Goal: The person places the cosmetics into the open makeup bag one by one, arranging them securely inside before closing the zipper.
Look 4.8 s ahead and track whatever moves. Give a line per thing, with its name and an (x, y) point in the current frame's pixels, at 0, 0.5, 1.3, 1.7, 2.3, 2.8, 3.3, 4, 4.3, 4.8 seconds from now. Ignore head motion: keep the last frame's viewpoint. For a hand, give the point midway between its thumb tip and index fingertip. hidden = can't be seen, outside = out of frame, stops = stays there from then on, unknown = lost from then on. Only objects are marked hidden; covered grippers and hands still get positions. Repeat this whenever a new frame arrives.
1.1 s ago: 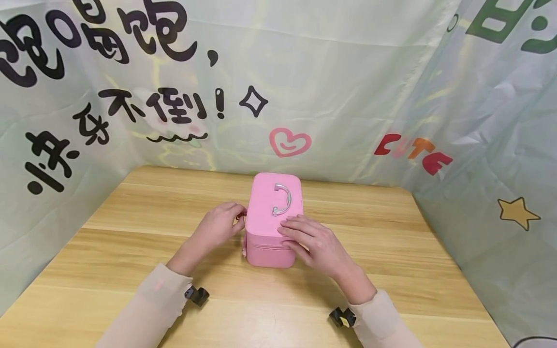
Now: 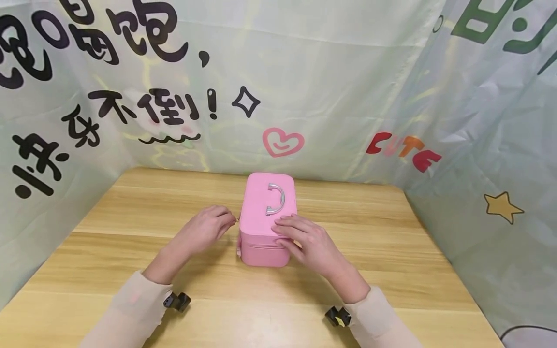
left hand: (237, 224) (235, 235) (240, 254) (250, 257) (269, 261) (277, 262) (282, 256) (301, 239) (300, 238) (286, 242)
right hand: (280, 238) (279, 238) (279, 238) (278, 238) (279, 238) (280, 238) (291, 224) (298, 208) (297, 210) (295, 217)

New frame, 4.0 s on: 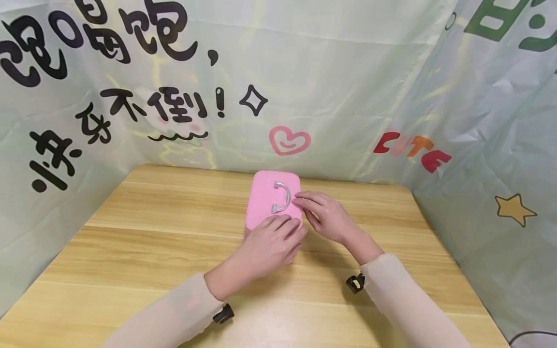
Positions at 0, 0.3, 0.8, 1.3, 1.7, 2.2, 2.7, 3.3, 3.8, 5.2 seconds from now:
left hand: (307, 237) (306, 237) (292, 241) (276, 240) (264, 237) (254, 224) (251, 218) (238, 208) (239, 211) (233, 218)
right hand: (304, 207) (303, 209) (301, 216) (297, 224) (292, 229) (299, 226) (301, 221) stops

